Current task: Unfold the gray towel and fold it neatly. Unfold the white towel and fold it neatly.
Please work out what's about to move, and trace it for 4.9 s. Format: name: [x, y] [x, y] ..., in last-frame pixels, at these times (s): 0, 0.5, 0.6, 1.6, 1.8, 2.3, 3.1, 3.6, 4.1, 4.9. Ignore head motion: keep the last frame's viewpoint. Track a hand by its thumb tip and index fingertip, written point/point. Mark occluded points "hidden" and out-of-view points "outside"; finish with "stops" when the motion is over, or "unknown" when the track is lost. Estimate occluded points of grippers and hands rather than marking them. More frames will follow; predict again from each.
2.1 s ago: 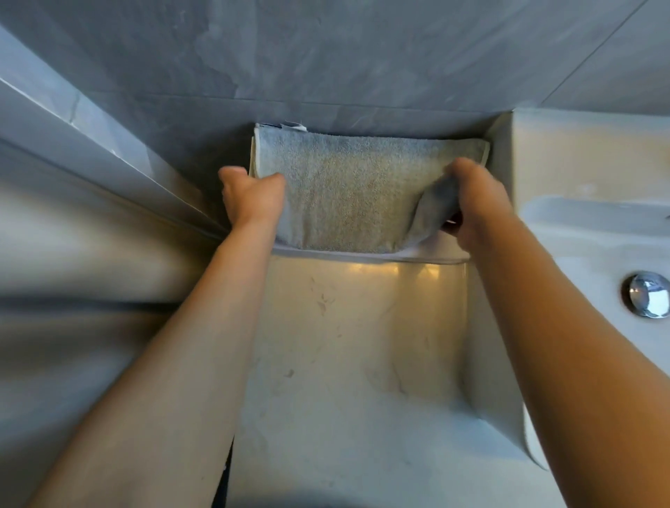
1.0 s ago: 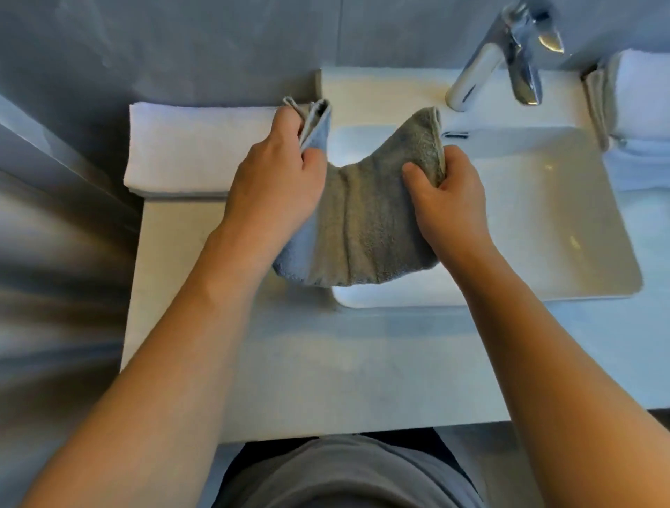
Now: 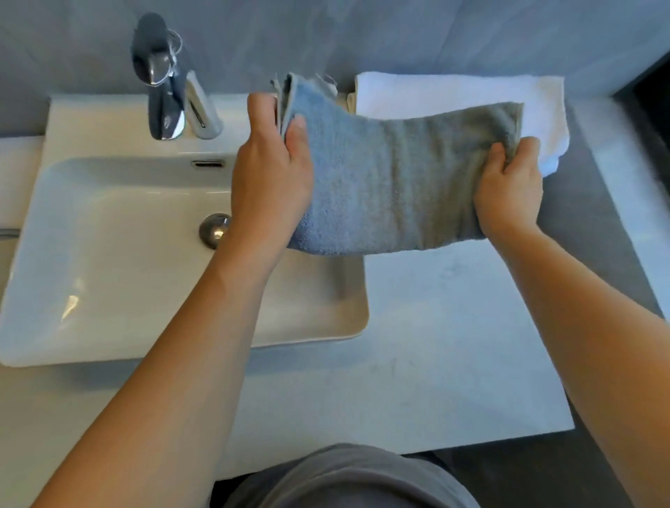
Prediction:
gray towel: [396, 180] [466, 114] [464, 117] [448, 126] [447, 128] [474, 112] stops
white towel: [17, 180] [17, 180] [17, 180] [17, 180] [17, 180] [17, 180] [17, 180] [17, 180] [94, 191] [109, 195]
left hand: [293, 112]/[282, 115] [409, 47]/[393, 51] [406, 53]/[390, 60] [446, 107]/[433, 77] [415, 110]/[399, 80] [380, 183]/[369, 158] [53, 236]/[53, 213] outside outside outside
right hand: [505, 144]/[508, 157] [604, 77]/[603, 87] [599, 74]/[599, 85] [492, 102]/[504, 76] [524, 97]/[536, 79] [447, 175]/[451, 145] [124, 256]/[130, 226] outside [24, 207]/[10, 206] outside/[41, 162]

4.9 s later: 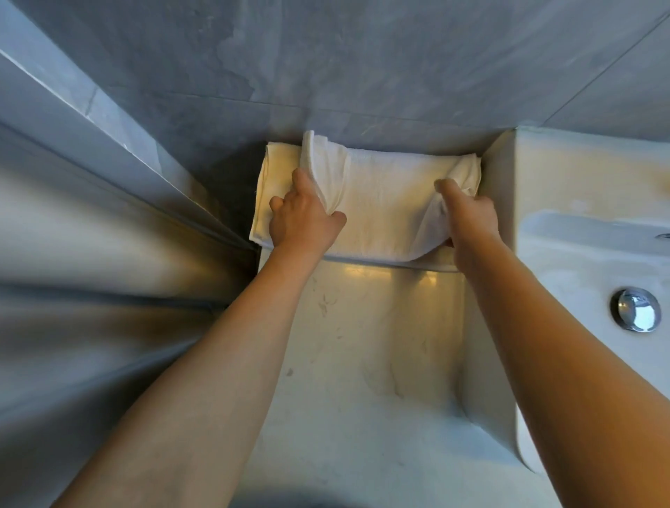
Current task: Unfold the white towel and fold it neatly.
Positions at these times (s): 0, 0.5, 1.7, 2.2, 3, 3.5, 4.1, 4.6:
white towel: [382, 204] [370, 198] outside outside outside outside outside outside
left hand: [340, 211]/[304, 172] [299, 170]/[291, 154] outside outside outside outside outside outside
right hand: [438, 182]/[450, 198] [442, 174]/[449, 167] outside outside outside outside outside outside

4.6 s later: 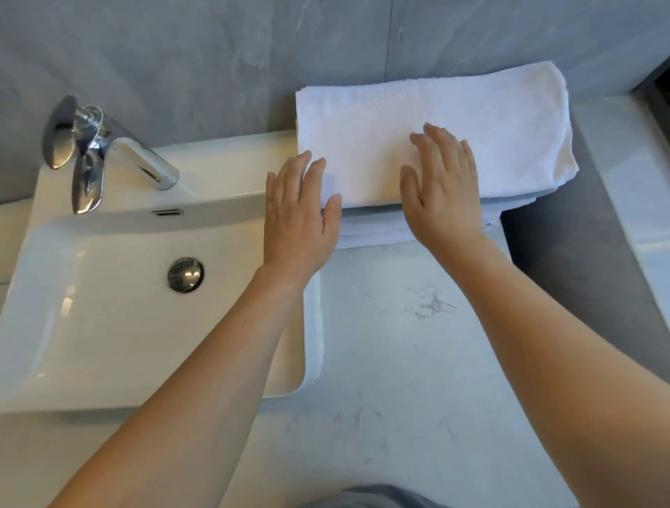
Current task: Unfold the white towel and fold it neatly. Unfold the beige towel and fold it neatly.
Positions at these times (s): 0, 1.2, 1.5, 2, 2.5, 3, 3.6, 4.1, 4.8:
beige towel: [10, 236] [10, 236] [10, 236] [10, 236] [9, 243] [21, 246] [26, 244] outside [95, 361]
left hand: [331, 196]/[319, 167] outside outside outside outside outside outside outside outside
right hand: [413, 168]/[418, 138] [39, 319]/[53, 285] outside outside [25, 253]/[59, 257] [16, 248]/[52, 250] [38, 228]/[64, 219] outside [122, 302]/[138, 290]

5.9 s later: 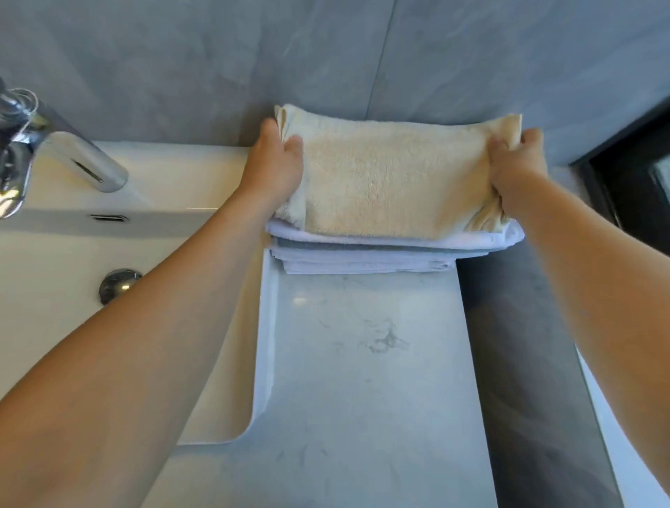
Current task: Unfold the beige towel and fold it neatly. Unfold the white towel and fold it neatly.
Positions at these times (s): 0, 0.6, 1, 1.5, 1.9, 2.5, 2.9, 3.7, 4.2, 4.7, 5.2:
left hand: [295, 129]/[287, 137] [284, 163]/[269, 166] [275, 110]/[276, 129] [352, 174]/[350, 139] [312, 191]/[303, 155] [17, 341]/[22, 306] outside outside outside outside outside
right hand: [502, 133]/[511, 140] [521, 180]/[525, 187] [434, 171]/[444, 142] [432, 170]/[449, 139] [420, 199]/[434, 166] [78, 355]/[90, 312] outside unknown

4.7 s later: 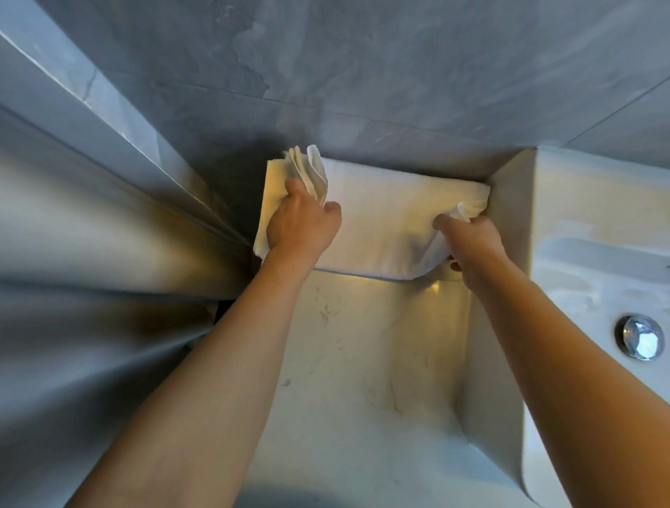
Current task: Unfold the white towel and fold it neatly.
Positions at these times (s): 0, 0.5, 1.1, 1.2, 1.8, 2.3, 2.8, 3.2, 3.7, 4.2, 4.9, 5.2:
white towel: [382, 222] [391, 255] [375, 266] [372, 262] [402, 270] [571, 391] outside outside outside outside outside outside
left hand: [328, 202]/[303, 186] [324, 234]/[340, 236] [312, 239]/[318, 242] [286, 231]/[298, 229] [298, 257]/[292, 245] [611, 449]/[612, 399] outside outside outside outside outside outside
right hand: [437, 221]/[449, 227] [453, 256]/[460, 247] [387, 241]/[393, 225] [397, 245]/[405, 226] [471, 281]/[479, 272] outside outside outside outside outside outside outside

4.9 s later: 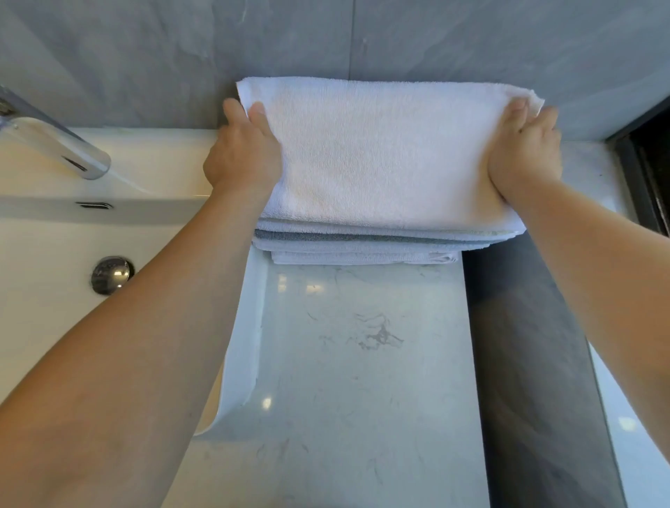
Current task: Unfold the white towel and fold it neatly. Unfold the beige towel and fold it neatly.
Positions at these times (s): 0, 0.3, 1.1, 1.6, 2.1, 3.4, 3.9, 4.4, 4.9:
beige towel: outside outside outside outside outside outside outside [21, 345] [212, 293]
left hand: [250, 102]/[236, 116] [250, 104]/[239, 122] [255, 136]/[237, 126] [65, 306]/[67, 272] outside outside outside outside outside
right hand: [525, 101]/[527, 121] [516, 101]/[529, 127] [410, 189]/[428, 148] [144, 299]/[152, 257] outside outside outside outside [200, 277]/[224, 271]

